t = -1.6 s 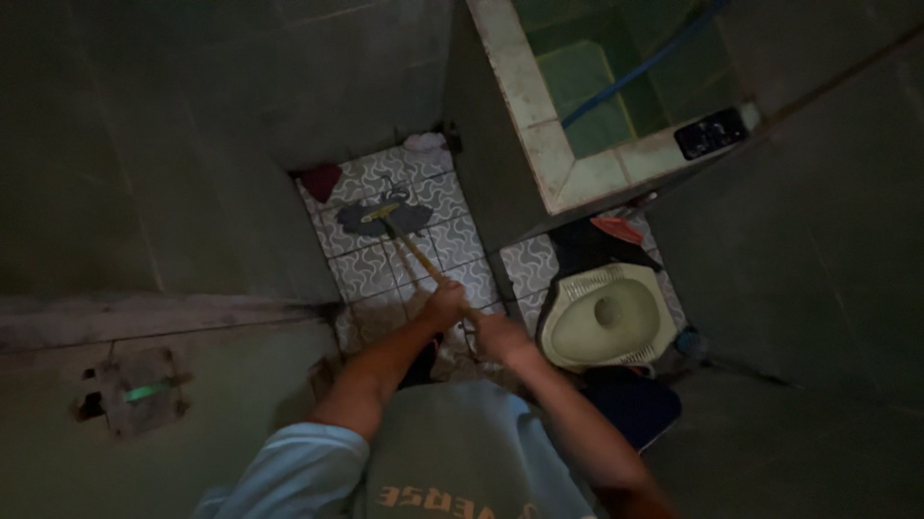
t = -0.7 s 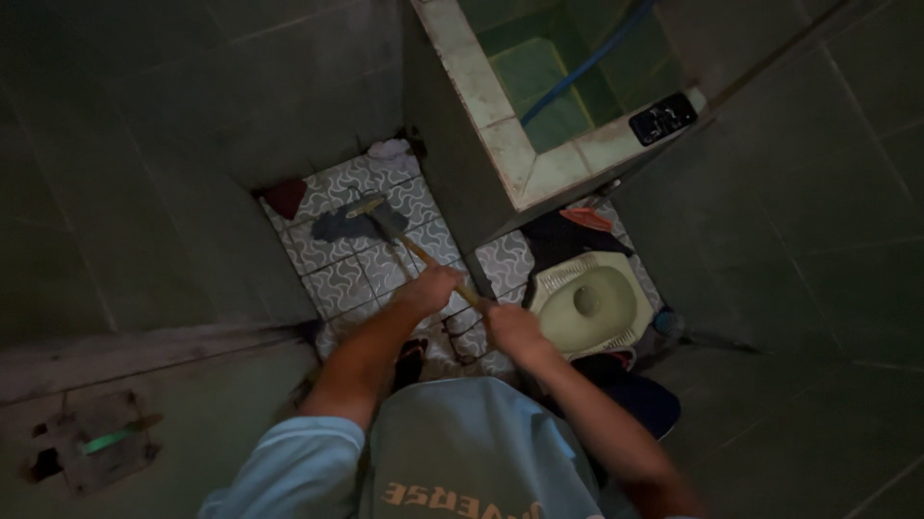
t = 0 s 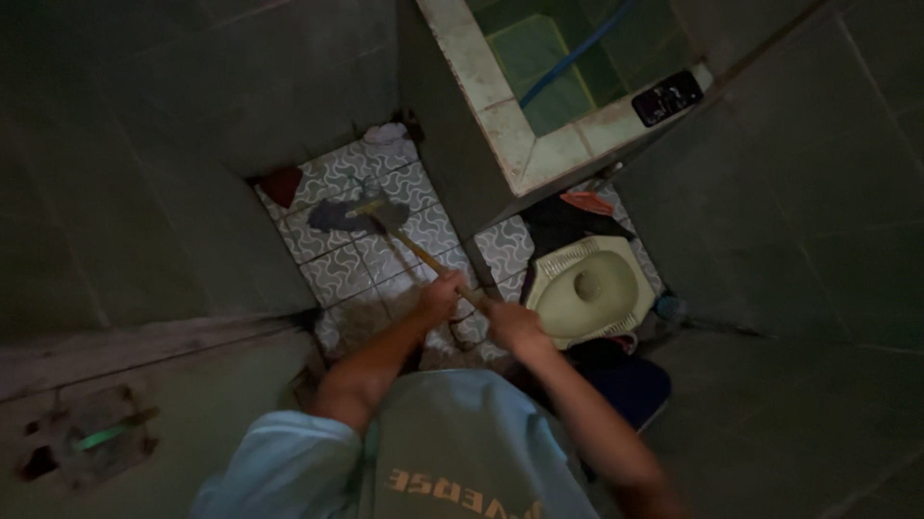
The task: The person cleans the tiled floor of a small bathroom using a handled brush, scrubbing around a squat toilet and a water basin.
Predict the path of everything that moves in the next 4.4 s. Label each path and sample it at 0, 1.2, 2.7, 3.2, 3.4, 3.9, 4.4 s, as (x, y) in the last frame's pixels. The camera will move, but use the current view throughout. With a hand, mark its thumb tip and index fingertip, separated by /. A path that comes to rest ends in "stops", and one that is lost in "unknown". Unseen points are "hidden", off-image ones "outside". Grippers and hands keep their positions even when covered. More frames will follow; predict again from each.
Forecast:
long-handled mop with grey cloth head: (413, 247) (389, 249) (392, 253) (413, 251) (418, 259) (397, 236) (383, 236)
left hand: (458, 285)/(465, 278) (440, 290)/(431, 283) (444, 305)/(442, 301) (469, 310)/(470, 303) (477, 316)/(481, 307) (448, 289)/(448, 283) (445, 296)/(440, 284)
right hand: (496, 325)/(489, 311) (457, 321)/(458, 314) (467, 331)/(463, 322) (498, 336)/(496, 328) (507, 344)/(511, 341) (472, 319)/(460, 300) (465, 320)/(462, 312)

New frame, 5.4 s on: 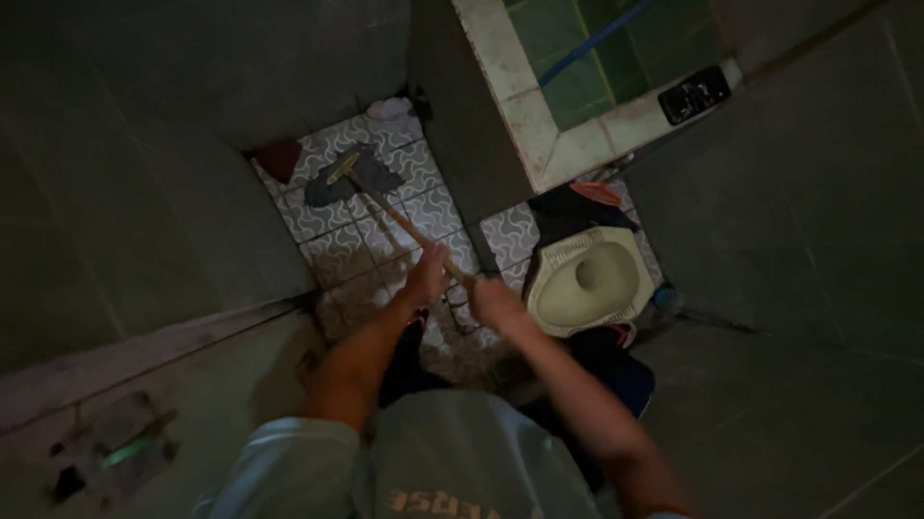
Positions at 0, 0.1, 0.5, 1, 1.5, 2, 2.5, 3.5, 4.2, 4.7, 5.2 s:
long-handled mop with grey cloth head: (394, 216) (396, 216) (408, 238) (396, 204) (418, 221) (386, 206) (435, 208) (417, 196) (466, 284) (430, 253) (427, 259)
left hand: (450, 270)/(451, 251) (455, 277)/(455, 255) (454, 279)/(465, 268) (438, 243)/(444, 233) (454, 250)/(466, 242) (439, 250)/(431, 223) (480, 253)/(481, 225) (450, 258)/(453, 240) (503, 329)/(503, 321) (478, 307)/(476, 299) (469, 306)/(469, 294)
right hand: (475, 297)/(477, 294) (480, 307)/(481, 305) (506, 323)/(504, 314) (494, 291)/(484, 273) (523, 307)/(523, 295) (454, 281)/(457, 279) (506, 293)/(505, 285) (476, 299)/(481, 300) (542, 370)/(544, 371) (511, 349)/(512, 349) (506, 348)/(508, 349)

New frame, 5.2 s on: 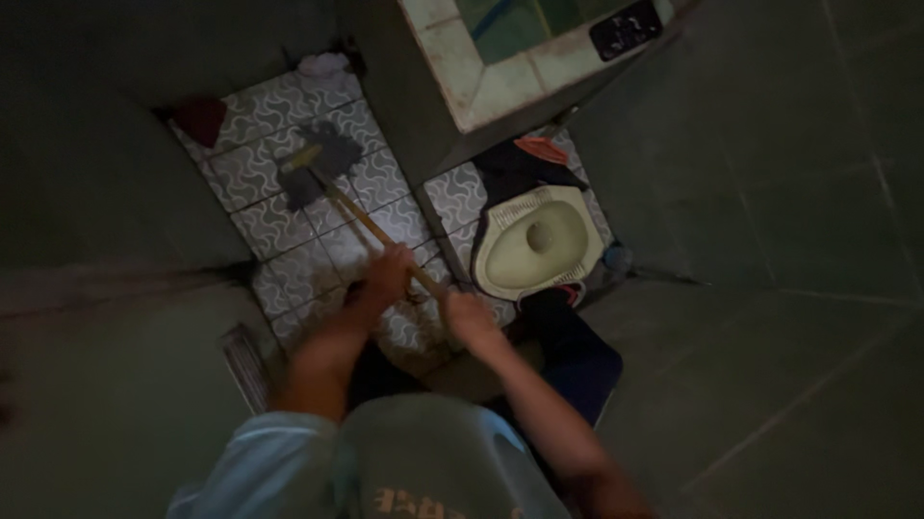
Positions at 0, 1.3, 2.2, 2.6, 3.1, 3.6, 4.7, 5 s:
long-handled mop with grey cloth head: (360, 216) (387, 243) (364, 243) (352, 229) (379, 227) (339, 169) (324, 144) (326, 149)
left hand: (410, 270)/(411, 257) (451, 300)/(445, 283) (415, 299)/(416, 276) (397, 288)/(397, 267) (436, 287)/(434, 269) (388, 222)/(392, 202) (369, 190)/(360, 182) (368, 193)/(358, 186)
right hand: (448, 312)/(451, 313) (479, 340)/(486, 340) (448, 349)/(453, 342) (420, 318)/(417, 307) (470, 322)/(474, 323) (427, 261)/(430, 264) (401, 250)/(411, 253) (411, 271)/(414, 273)

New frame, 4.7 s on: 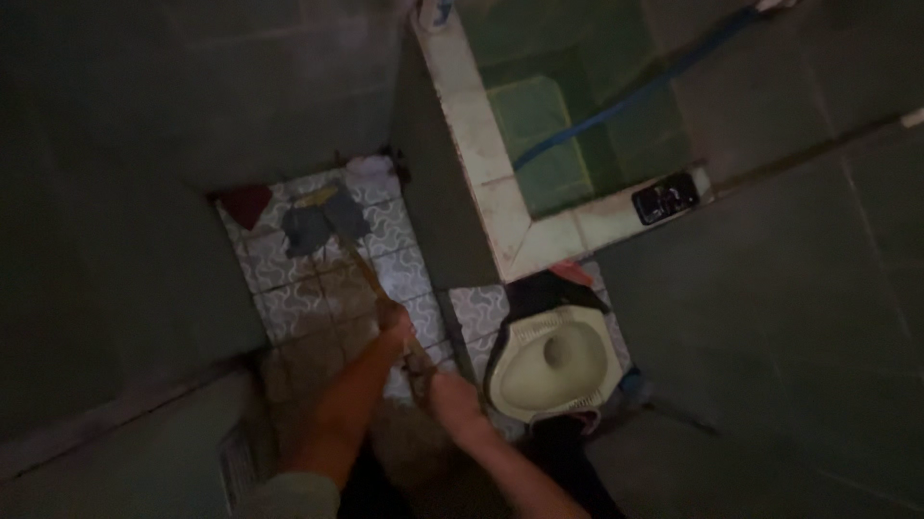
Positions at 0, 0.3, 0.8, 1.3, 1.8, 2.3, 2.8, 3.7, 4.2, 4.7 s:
long-handled mop with grey cloth head: (362, 268) (362, 270) (374, 294) (383, 320) (368, 300) (361, 293) (354, 293) (339, 288) (359, 297) (344, 301)
left hand: (396, 309)/(388, 298) (394, 313)/(385, 302) (407, 337)/(397, 327) (415, 366)/(403, 356) (395, 341)/(387, 333) (388, 327)/(380, 321) (391, 327)/(380, 323) (365, 315)/(360, 315) (385, 324)/(377, 324) (378, 330)/(375, 330)
right hand: (424, 390)/(433, 391) (429, 406)/(431, 406) (441, 426)/(440, 413) (439, 466)/(446, 469) (416, 436)/(420, 436) (411, 411)/(411, 403) (417, 400)/(423, 402) (370, 406)/(382, 399) (407, 415)/(409, 412) (398, 422)/(402, 419)

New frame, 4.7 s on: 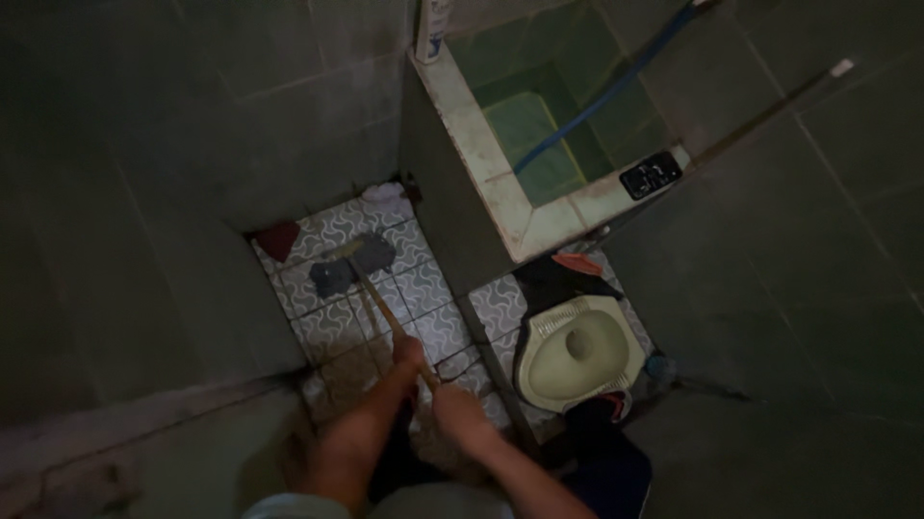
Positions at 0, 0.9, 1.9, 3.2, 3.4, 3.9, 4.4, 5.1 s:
long-handled mop with grey cloth head: (380, 303) (404, 353) (414, 335) (395, 274) (400, 275) (409, 298) (405, 294) (416, 301)
left hand: (413, 328)/(410, 329) (432, 364)/(432, 368) (441, 357)/(445, 361) (430, 291)/(435, 298) (426, 292)/(432, 300) (444, 318)/(451, 328) (440, 317)/(449, 325) (442, 333)/(428, 318)
right hand: (442, 404)/(445, 402) (463, 447)/(454, 422) (475, 433)/(460, 408) (460, 344)/(449, 337) (452, 337)/(443, 332) (470, 374)/(466, 370) (470, 376)/(463, 373) (472, 359)/(463, 361)

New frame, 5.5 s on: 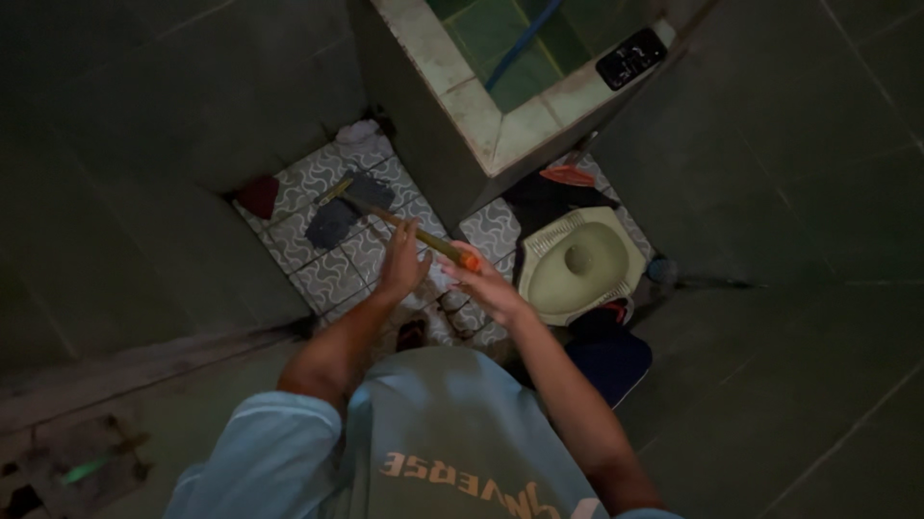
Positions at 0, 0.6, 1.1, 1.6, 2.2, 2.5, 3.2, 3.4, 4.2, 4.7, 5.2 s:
long-handled mop with grey cloth head: (396, 222) (401, 218) (449, 226) (437, 230) (401, 235) (424, 243) (465, 235) (423, 220) (429, 226) (393, 225) (444, 241)
left hand: (426, 255)/(415, 220) (441, 237)/(442, 228) (500, 236)/(502, 232) (486, 241)/(488, 234) (451, 251)/(445, 249) (472, 247)/(474, 249) (502, 261)/(497, 256) (468, 253)/(464, 249) (468, 252)/(479, 245) (431, 244)/(435, 244) (495, 260)/(499, 258)
right hand: (452, 263)/(450, 244) (443, 241)/(452, 250) (527, 219)/(526, 232) (506, 238)/(514, 254) (461, 266)/(466, 276) (489, 267)/(488, 272) (547, 242)/(546, 264) (511, 239)/(509, 261) (508, 244)/(505, 263) (457, 258)/(460, 272) (528, 264)/(526, 270)

